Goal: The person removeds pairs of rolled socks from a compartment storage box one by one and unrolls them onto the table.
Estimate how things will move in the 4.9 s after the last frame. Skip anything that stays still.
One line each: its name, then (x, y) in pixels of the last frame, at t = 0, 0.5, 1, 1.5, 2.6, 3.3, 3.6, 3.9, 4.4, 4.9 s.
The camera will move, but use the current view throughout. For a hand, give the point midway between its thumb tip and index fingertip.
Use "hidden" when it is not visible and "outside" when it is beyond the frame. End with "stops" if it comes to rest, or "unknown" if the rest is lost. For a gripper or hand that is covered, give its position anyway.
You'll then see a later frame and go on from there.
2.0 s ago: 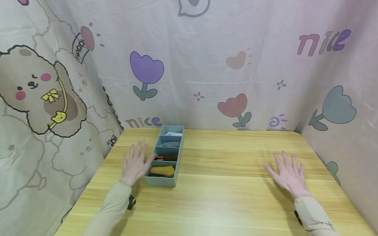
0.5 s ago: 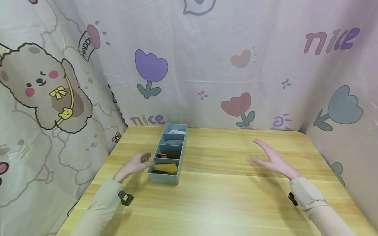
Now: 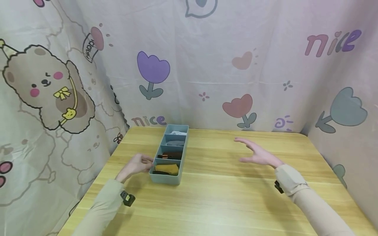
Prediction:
mustard sock with striped cuff: (167, 169) (167, 169) (167, 169) (167, 169) (166, 174) (166, 174) (166, 174) (165, 173) (169, 165) (194, 153)
mustard sock with striped cuff: (167, 169) (167, 169) (167, 169) (167, 169) (166, 174) (166, 174) (166, 174) (165, 173) (169, 165) (194, 153)
right hand: (234, 151) (211, 148) (181, 155) (164, 170) (160, 178) (161, 177) (161, 177) (160, 176) (164, 167) (190, 153)

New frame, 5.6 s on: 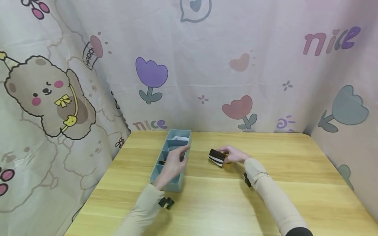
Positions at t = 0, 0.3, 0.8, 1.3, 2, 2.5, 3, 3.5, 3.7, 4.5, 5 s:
mustard sock with striped cuff: (218, 157) (218, 158) (219, 159) (220, 161) (219, 165) (219, 165) (219, 165) (221, 168) (221, 168) (222, 166) (223, 166)
mustard sock with striped cuff: (218, 157) (218, 158) (219, 159) (220, 161) (220, 164) (220, 163) (220, 163) (221, 165) stops
left hand: (185, 153) (200, 156) (209, 159) (210, 160) (205, 164) (211, 170) (212, 175) (214, 176) stops

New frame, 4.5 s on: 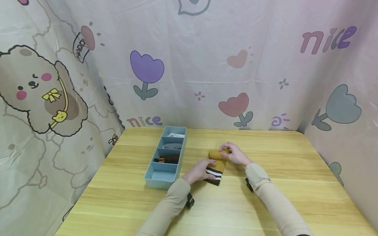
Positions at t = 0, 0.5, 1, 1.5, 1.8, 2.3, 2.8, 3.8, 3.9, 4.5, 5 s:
left hand: (213, 174) (213, 174) (213, 175) (213, 177) (212, 177) (212, 178) (212, 178) (212, 178) (212, 178) (211, 181) (211, 183)
right hand: (217, 154) (220, 156) (220, 151) (220, 147) (221, 149) (222, 148) (222, 145) (220, 141) stops

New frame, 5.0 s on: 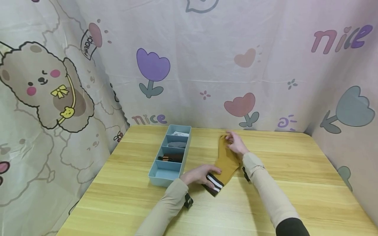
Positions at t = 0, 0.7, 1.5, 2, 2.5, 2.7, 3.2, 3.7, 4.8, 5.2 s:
mustard sock with striped cuff: (227, 162) (228, 164) (226, 162) (227, 160) (229, 158) (229, 158) (230, 159) (231, 160) (234, 159) (234, 158)
left hand: (215, 183) (211, 183) (214, 169) (215, 164) (216, 161) (216, 160) (217, 158) (218, 157) (215, 149) (215, 148)
right hand: (224, 140) (223, 147) (234, 149) (238, 153) (241, 159) (243, 160) (247, 164) (253, 167) (253, 171) (252, 172)

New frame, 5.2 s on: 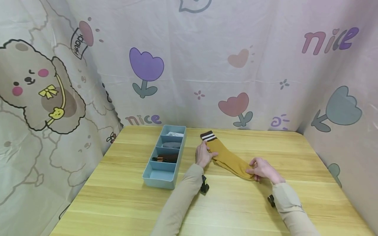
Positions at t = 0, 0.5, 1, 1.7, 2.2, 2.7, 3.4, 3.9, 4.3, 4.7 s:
mustard sock with striped cuff: (229, 158) (228, 158) (227, 158) (227, 158) (227, 159) (228, 158) (231, 155) (241, 149) (244, 152) (244, 155)
left hand: (209, 148) (209, 147) (208, 146) (208, 146) (211, 148) (213, 145) (216, 145) (225, 142) (229, 147) (228, 149)
right hand: (246, 171) (245, 174) (243, 177) (238, 175) (239, 174) (240, 171) (244, 162) (256, 153) (261, 158) (262, 161)

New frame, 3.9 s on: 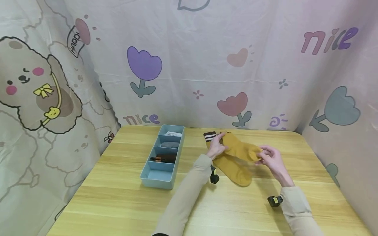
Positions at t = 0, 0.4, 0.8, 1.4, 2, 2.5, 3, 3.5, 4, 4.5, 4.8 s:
mustard sock with striped cuff: (240, 149) (243, 152) (243, 155) (242, 152) (243, 151) (247, 152) (253, 152) (254, 152) (256, 152) stops
mustard sock with striped cuff: (227, 165) (227, 165) (227, 165) (228, 166) (228, 164) (233, 164) (239, 164) (241, 163) (243, 163) stops
left hand: (223, 142) (228, 147) (226, 149) (230, 153) (233, 154) (238, 155) (244, 155) (244, 156) (247, 156) (250, 155) (250, 155)
right hand: (255, 153) (259, 158) (261, 161) (246, 168) (245, 172) (251, 172) (256, 173) (257, 173) (260, 173) stops

